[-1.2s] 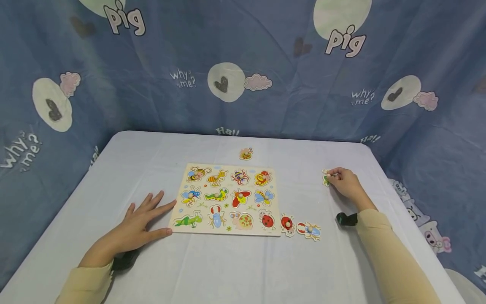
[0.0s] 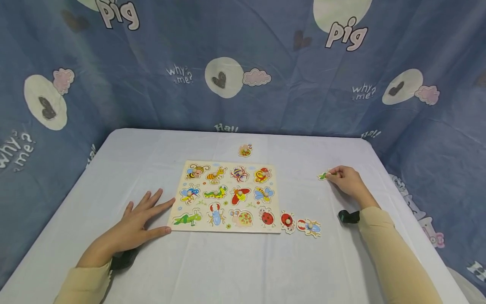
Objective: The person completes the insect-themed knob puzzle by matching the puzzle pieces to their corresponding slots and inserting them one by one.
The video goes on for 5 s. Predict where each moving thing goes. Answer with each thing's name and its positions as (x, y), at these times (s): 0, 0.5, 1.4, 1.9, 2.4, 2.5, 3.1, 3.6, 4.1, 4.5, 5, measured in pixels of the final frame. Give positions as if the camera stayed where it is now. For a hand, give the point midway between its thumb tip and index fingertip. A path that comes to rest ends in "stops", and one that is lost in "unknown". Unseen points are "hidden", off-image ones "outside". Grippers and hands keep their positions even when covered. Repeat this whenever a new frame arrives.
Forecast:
green mantis puzzle piece: (327, 176) (328, 175) (327, 175) (319, 172) (305, 169) (302, 169) (278, 170) (259, 175) (244, 178) (233, 183) (220, 191)
right hand: (321, 175) (320, 174) (320, 174) (312, 171) (298, 169) (295, 169) (272, 170) (254, 174) (238, 178) (228, 182) (216, 191)

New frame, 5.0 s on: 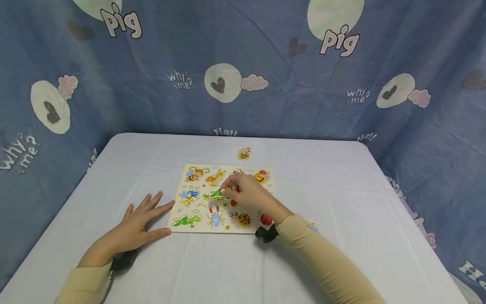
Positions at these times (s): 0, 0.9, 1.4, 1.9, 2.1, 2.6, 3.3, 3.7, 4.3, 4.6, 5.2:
green mantis puzzle piece: (219, 193) (201, 206) (191, 214) (186, 219) stops
right hand: (215, 192) (197, 206) (188, 213) (182, 218) (182, 219) (180, 220) (180, 221) (186, 217) (220, 210) (240, 210) (278, 214)

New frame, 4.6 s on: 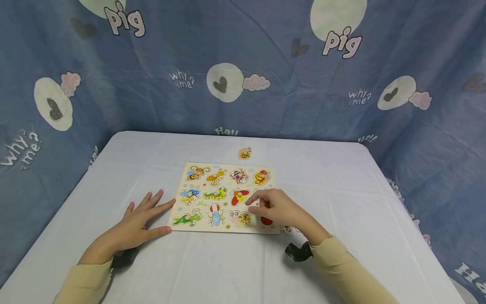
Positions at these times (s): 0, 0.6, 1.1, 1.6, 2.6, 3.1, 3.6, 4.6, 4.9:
blue stag beetle puzzle piece: (308, 228) (308, 228) (308, 228) (307, 228) (308, 226) (309, 222) (310, 222) (301, 211) (290, 206)
right hand: (241, 209) (279, 214) (296, 224) (300, 227) (302, 225) (302, 221) (303, 220) (294, 211) (284, 207)

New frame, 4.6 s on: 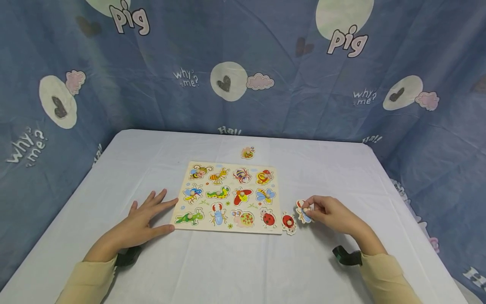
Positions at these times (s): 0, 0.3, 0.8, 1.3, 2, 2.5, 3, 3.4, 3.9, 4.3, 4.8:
blue stag beetle puzzle piece: (304, 212) (293, 207) (275, 202) (258, 203) (233, 207) (222, 212) (219, 214) stops
right hand: (297, 211) (286, 207) (268, 203) (252, 203) (227, 206) (216, 211) (212, 213) stops

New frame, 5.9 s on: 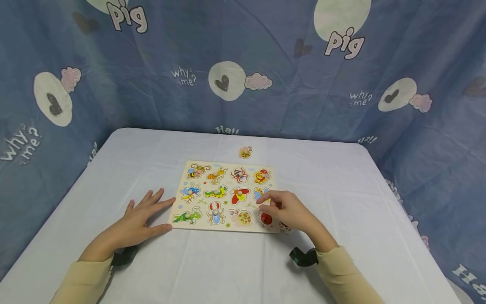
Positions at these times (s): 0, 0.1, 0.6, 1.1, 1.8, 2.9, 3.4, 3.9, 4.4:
right hand: (252, 207) (255, 206) (269, 209) (274, 201) (254, 163) (238, 153) (239, 158) (246, 156) (248, 157)

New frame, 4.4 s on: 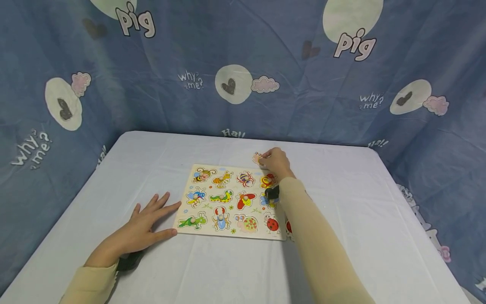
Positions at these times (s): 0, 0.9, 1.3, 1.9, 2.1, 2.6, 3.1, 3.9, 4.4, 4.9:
pink and yellow snail puzzle piece: (260, 160) (264, 165) (266, 169) (269, 179) (269, 183) (266, 193) (260, 201) (248, 218) (244, 223) (244, 224)
right hand: (254, 160) (258, 164) (261, 170) (264, 178) (264, 181) (261, 192) (254, 200) (242, 216) (239, 223) (239, 224)

